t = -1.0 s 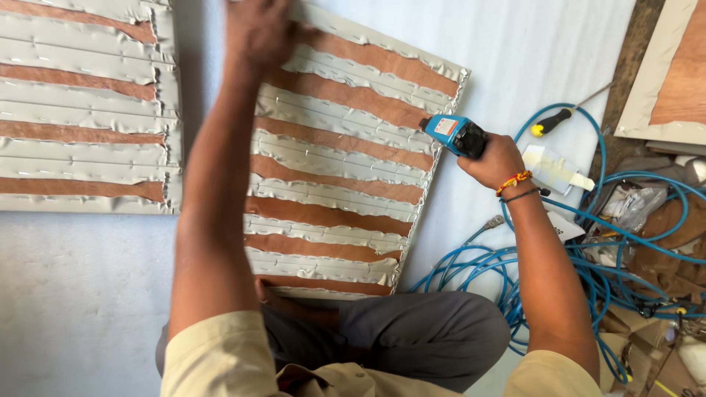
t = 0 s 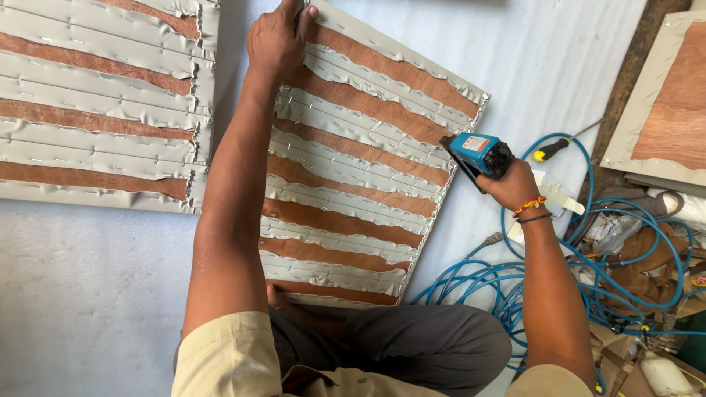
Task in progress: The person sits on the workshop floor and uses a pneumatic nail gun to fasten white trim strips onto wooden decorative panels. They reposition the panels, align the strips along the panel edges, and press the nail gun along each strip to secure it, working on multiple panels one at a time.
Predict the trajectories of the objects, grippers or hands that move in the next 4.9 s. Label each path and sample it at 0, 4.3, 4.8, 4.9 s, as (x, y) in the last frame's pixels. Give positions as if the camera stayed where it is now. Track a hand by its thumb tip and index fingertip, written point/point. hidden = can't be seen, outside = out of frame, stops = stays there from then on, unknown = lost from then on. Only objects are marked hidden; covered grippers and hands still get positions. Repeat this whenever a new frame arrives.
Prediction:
blue pneumatic nail gun: (479, 154) (426, 99) (444, 107) (473, 122)
right hand: (480, 176)/(488, 168) (440, 127)/(447, 118) (455, 132)/(465, 121) (479, 147)/(489, 126)

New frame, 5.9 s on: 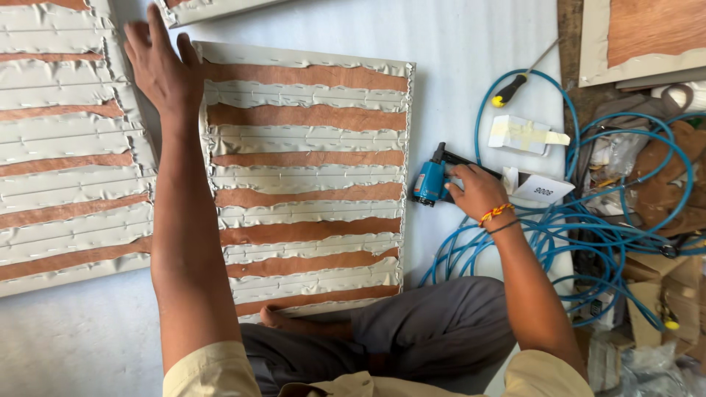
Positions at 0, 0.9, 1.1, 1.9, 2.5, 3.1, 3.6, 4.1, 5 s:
white-wrapped wooden strip: (221, 7) outside (295, 16) (301, 23) (302, 28) (302, 31) (296, 23) (298, 33) (294, 33)
left hand: (183, 43)/(157, 7) (231, 26)/outside (259, 45)/outside (326, 36)/outside (333, 50)/(327, 43) (329, 70)/(321, 40) (376, 57)/outside (370, 56)/(361, 10) (370, 57)/(357, 22)
right hand: (447, 186)/(453, 175) (424, 191)/(428, 186) (429, 164)/(432, 156) (425, 142)/(426, 136) (400, 41)/(405, 38) (402, 42)/(404, 38) (403, 45)/(402, 34) (409, 75)/(406, 66) (409, 73)/(409, 68)

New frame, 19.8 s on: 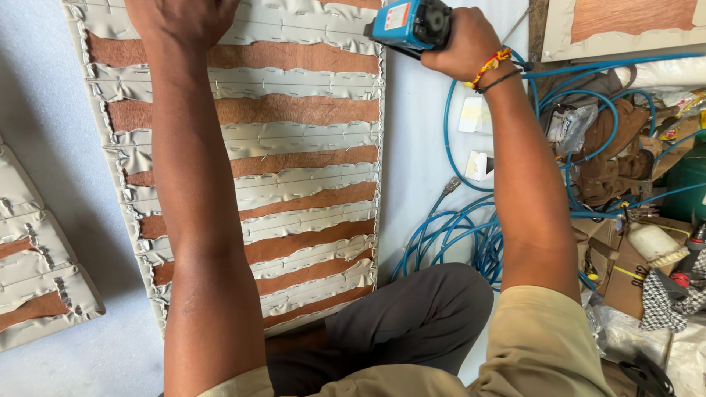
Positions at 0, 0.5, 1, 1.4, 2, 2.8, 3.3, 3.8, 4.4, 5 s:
blue pneumatic nail gun: (410, 26) (416, 37) (426, 165) (427, 162) (428, 168) stops
wooden panel with white stripes: (254, 165) (254, 165) (254, 165) (254, 165) (261, 171) (261, 162) (266, 150) (265, 151) (260, 163) (250, 152)
white-wrapped wooden strip: hidden hidden hidden hidden (279, 34) (272, 8) outside outside (298, 11) (289, 1)
right hand: (425, 53)/(438, 38) (427, 65)/(439, 33) (419, 190)/(429, 169) (410, 193)/(417, 179) (350, 241)/(365, 218) (343, 237)/(366, 202) (345, 222)/(369, 196) (340, 213)/(365, 191) (340, 221)/(356, 203) (342, 220)/(357, 206)

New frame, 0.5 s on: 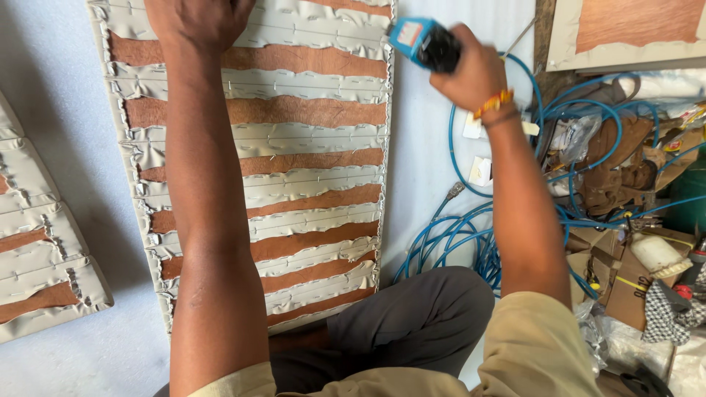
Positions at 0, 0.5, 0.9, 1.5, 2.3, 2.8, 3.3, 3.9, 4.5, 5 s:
blue pneumatic nail gun: (424, 44) (430, 170) stops
wooden panel with white stripes: (263, 163) (263, 163) (263, 163) (268, 171) (268, 162) (274, 150) (273, 151) (268, 163) (259, 152) (259, 148)
white-wrapped wooden strip: hidden hidden hidden (293, 38) (287, 14) outside outside (313, 17) (303, 7) outside
right hand: (434, 72)/(447, 41) (423, 195)/(434, 174) (414, 197)/(421, 184) (353, 243)/(369, 221) (346, 238)/(370, 205) (349, 224)/(373, 199) (344, 215)/(370, 194) (345, 223)/(361, 205) (347, 222)/(361, 208) (347, 211)/(356, 200)

